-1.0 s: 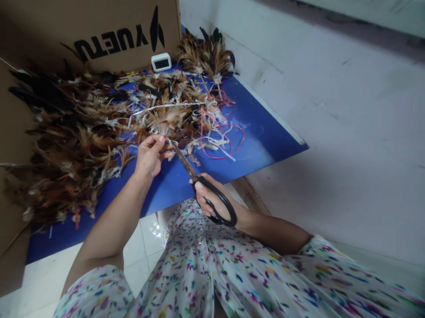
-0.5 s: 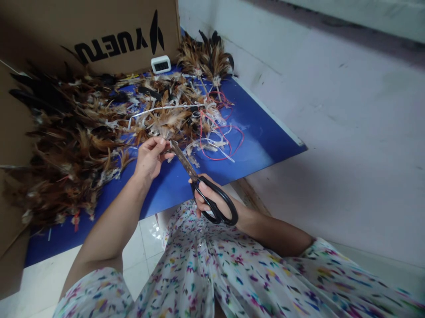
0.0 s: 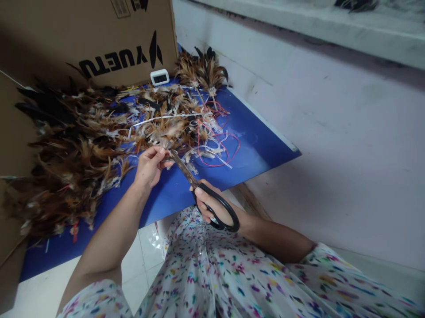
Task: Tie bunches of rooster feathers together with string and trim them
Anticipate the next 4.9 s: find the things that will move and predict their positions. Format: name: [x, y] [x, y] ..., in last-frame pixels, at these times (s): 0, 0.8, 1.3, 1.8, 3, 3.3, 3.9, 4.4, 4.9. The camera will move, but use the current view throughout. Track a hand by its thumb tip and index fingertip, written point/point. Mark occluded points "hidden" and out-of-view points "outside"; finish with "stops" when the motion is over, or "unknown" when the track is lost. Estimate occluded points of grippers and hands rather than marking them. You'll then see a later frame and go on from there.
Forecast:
black-handled scissors: [203, 191] [202, 192] [203, 191] [203, 192] [241, 158] [253, 146] [250, 149] stops
small feather bunch tied with string: [166, 152] [167, 151] [167, 152] [168, 152] [169, 157] [168, 155] [172, 160] [170, 155] [170, 153]
right hand: [194, 188]/[196, 194] [196, 189]/[193, 193] [196, 186]/[200, 196] [200, 186]/[193, 193] [229, 160]/[236, 151] [247, 148]/[257, 136] [186, 167]/[185, 159] [174, 156]/[178, 164] [178, 156]/[181, 160]

